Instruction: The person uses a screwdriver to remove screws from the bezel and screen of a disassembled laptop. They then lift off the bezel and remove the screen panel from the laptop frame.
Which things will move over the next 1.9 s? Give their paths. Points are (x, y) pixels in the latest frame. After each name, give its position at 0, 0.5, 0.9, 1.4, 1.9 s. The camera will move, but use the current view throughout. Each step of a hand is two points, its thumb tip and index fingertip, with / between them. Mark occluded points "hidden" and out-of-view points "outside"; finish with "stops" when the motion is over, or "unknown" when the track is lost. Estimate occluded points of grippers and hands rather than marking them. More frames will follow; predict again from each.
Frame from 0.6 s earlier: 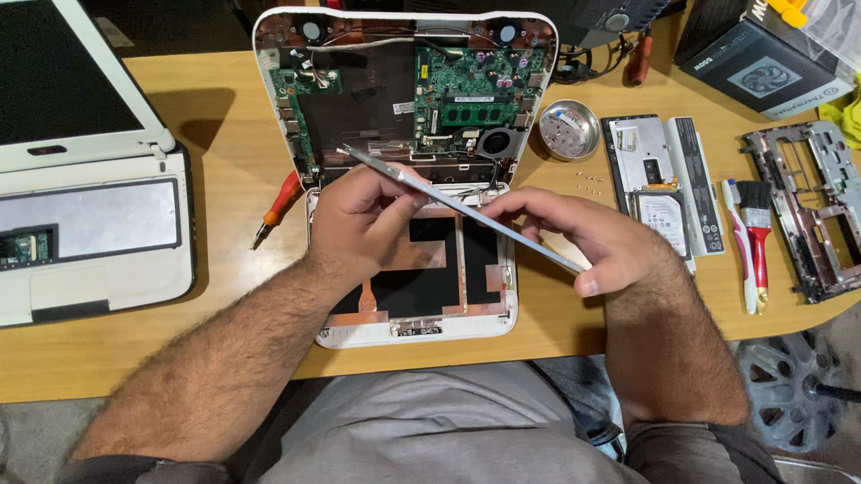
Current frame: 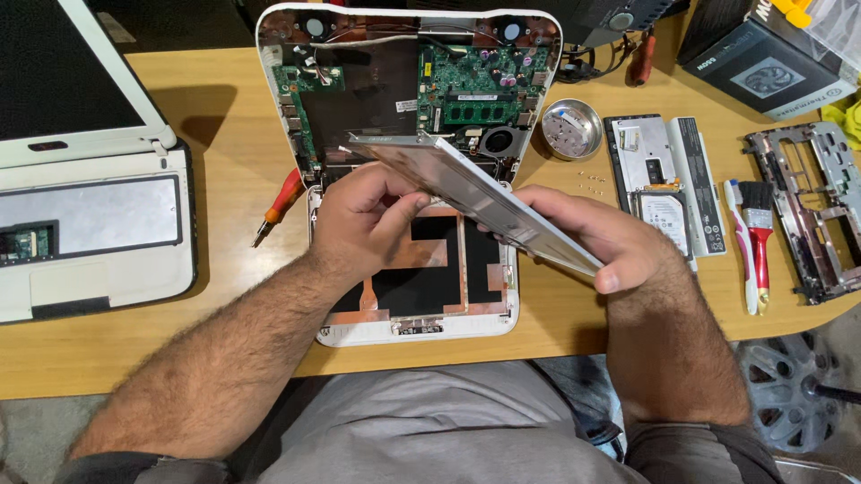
laptop LCD screen panel with silver frame: (471, 202) (467, 219) (443, 220) (441, 215) (450, 215)
left hand: (423, 192)/(418, 198) (369, 211)/(381, 218) (332, 176)/(397, 167) (344, 193)/(364, 156) (342, 193)/(368, 166)
right hand: (609, 292)/(495, 211) (603, 321)/(503, 196) (499, 289)/(500, 185) (478, 278)/(509, 151) (424, 432)/(383, 338)

